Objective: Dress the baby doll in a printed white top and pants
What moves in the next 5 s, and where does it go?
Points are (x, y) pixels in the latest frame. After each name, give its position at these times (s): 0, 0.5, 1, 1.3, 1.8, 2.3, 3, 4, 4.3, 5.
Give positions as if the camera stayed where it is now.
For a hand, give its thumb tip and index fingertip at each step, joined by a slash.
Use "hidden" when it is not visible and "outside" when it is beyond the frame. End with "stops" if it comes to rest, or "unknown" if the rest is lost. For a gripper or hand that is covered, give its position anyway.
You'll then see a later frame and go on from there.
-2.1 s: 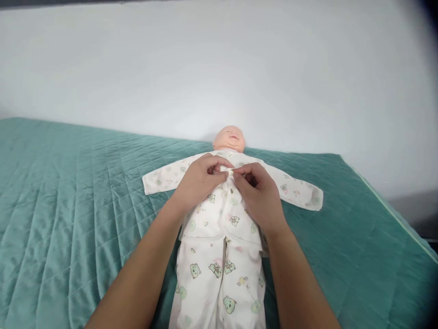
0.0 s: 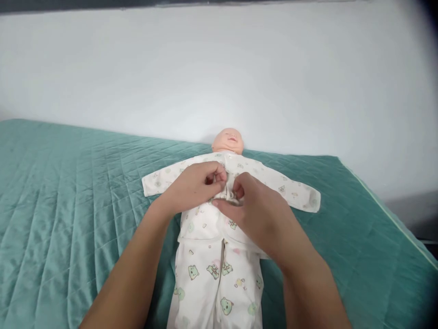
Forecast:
white printed baby top: (224, 194) (226, 194) (226, 206) (225, 203) (222, 199) stops
left hand: (219, 184)/(224, 186) (221, 199)/(221, 200) (230, 202)/(223, 202) (224, 198)/(221, 198) (224, 197)/(219, 199) (227, 201)/(219, 200) (227, 200)/(221, 194) (222, 190)/(216, 207) (220, 187)/(217, 200) (222, 188)/(230, 172)
right hand: (221, 200)/(242, 199) (237, 199)/(242, 202) (232, 195)/(234, 200) (228, 198)/(228, 198) (222, 204)/(226, 198) (221, 205)/(224, 200) (220, 208)/(219, 199) (239, 193)/(235, 191) (242, 193)/(237, 190) (227, 193)/(229, 176)

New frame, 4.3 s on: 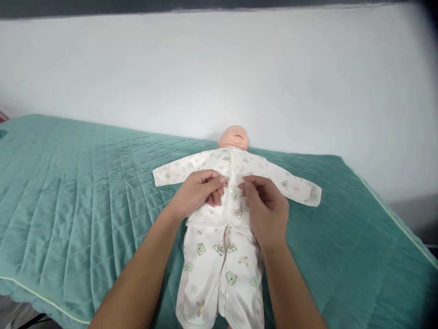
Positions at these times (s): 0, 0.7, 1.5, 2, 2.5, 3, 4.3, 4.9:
left hand: (228, 176)/(225, 188) (230, 178)/(237, 164) (229, 179)/(236, 165) (229, 178)/(235, 164) (233, 161)/(237, 147) (232, 158)/(235, 149) (231, 158)/(235, 151) (220, 178)/(222, 161)
right hand: (248, 182)/(243, 180) (234, 183)/(236, 168) (234, 184)/(234, 174) (232, 185)/(229, 171) (229, 187)/(227, 170) (237, 171)/(240, 155) (239, 161)/(235, 156) (238, 194)/(240, 172)

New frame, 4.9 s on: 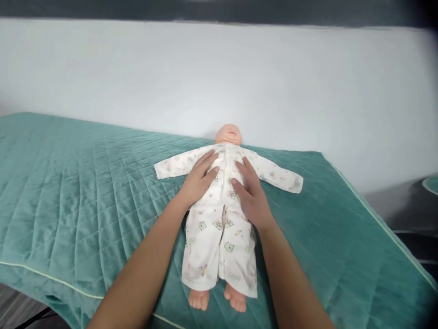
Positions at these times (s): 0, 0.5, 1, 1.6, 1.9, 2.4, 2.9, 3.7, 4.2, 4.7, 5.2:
white printed baby pants: (220, 245) (220, 245) (220, 245) (220, 245) (220, 245) (220, 245) (220, 245) (217, 234) (218, 241) (221, 229) (221, 232)
left hand: (218, 167)/(219, 154) (177, 199)/(182, 191) (163, 169)/(162, 160) (151, 159)/(154, 155) (151, 162)/(155, 156) (154, 165)/(158, 160) (151, 167)/(152, 160) (186, 277)/(189, 274) (173, 288)/(175, 285) (218, 284)/(229, 270) (223, 294)/(228, 292)
right hand: (234, 179)/(235, 162) (271, 227)/(270, 209) (283, 182)/(289, 172) (300, 176)/(305, 164) (302, 176)/(307, 166) (294, 184)/(300, 173) (252, 284)/(249, 271) (219, 280)/(212, 278) (226, 315)/(220, 315) (248, 288)/(251, 270) (252, 297)/(253, 285)

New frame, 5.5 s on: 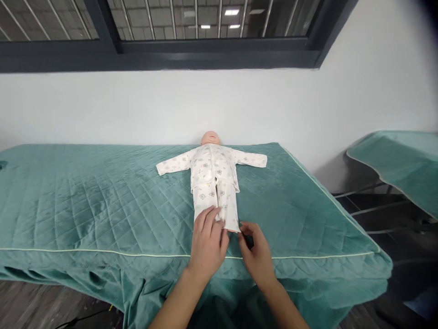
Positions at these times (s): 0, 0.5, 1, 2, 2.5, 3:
left hand: (223, 229)/(227, 225) (184, 193)/(180, 187) (194, 165)/(199, 168) (183, 158)/(189, 156) (181, 157)/(185, 154) (171, 158)/(179, 155)
right hand: (240, 233)/(240, 226) (248, 208)/(251, 199) (231, 163)/(232, 167) (228, 160)/(223, 159) (227, 163)/(223, 159) (243, 156)/(239, 153)

